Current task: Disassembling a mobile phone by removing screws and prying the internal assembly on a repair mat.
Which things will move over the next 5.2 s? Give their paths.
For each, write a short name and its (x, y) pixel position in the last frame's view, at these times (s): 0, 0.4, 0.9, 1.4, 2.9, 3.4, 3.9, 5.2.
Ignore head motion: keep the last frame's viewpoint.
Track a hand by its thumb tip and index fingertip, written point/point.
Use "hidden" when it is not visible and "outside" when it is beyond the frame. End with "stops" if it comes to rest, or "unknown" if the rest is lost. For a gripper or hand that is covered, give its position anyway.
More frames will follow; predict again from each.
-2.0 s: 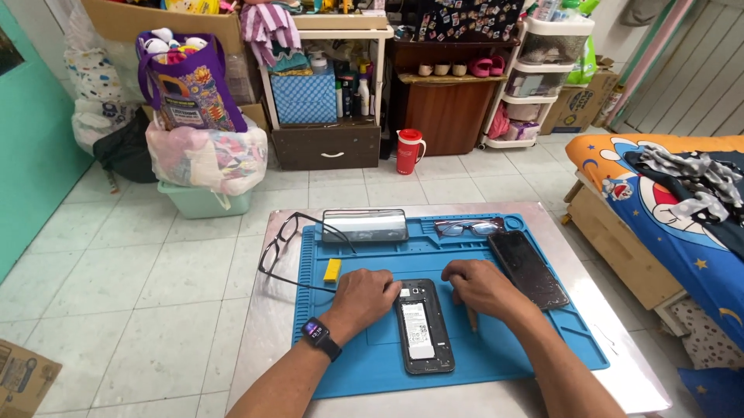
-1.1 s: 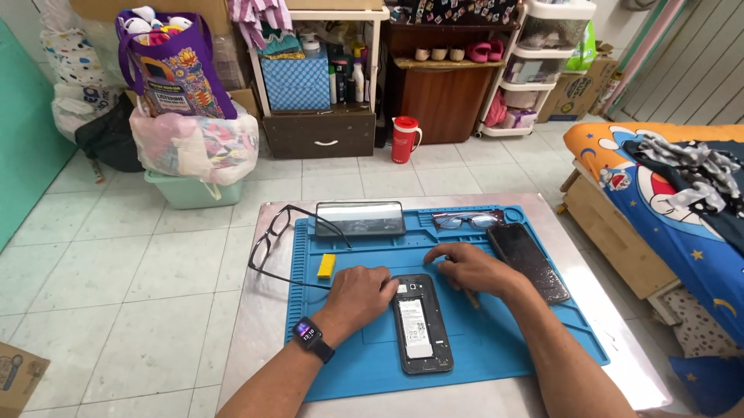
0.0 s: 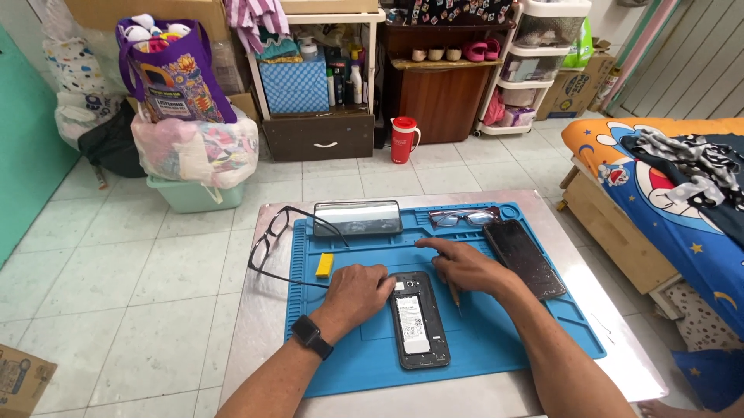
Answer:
thin precision screwdriver: (453, 293) (452, 292) (452, 295) (454, 295) (425, 270) (435, 260) (430, 265) hidden
right hand: (438, 260)/(417, 245) (434, 256)/(417, 250) (431, 258)/(415, 251) (429, 265)/(415, 254) (424, 241)/(412, 241) (424, 242)/(426, 227) (420, 259)/(403, 240) (421, 263)/(396, 245)

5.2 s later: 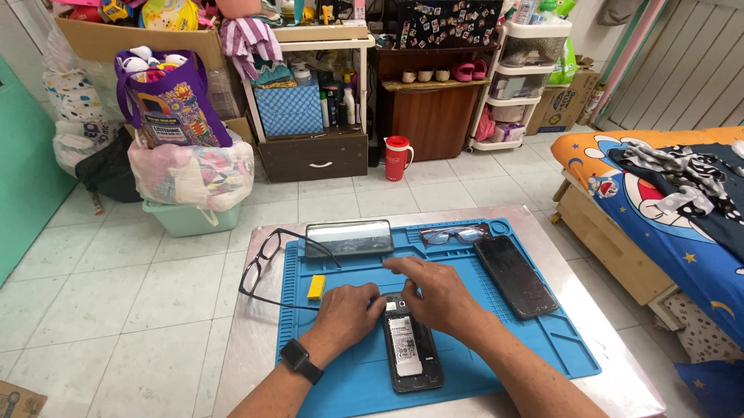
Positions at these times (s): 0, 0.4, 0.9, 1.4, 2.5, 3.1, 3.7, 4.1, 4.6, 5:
right hand: (410, 282)/(385, 265) (402, 284)/(378, 271) (410, 278)/(389, 266) (409, 289)/(383, 275) (404, 290)/(384, 276) (411, 285)/(388, 277) (405, 287)/(384, 272) (411, 275)/(392, 262) (418, 268)/(399, 255) (416, 269)/(398, 257)

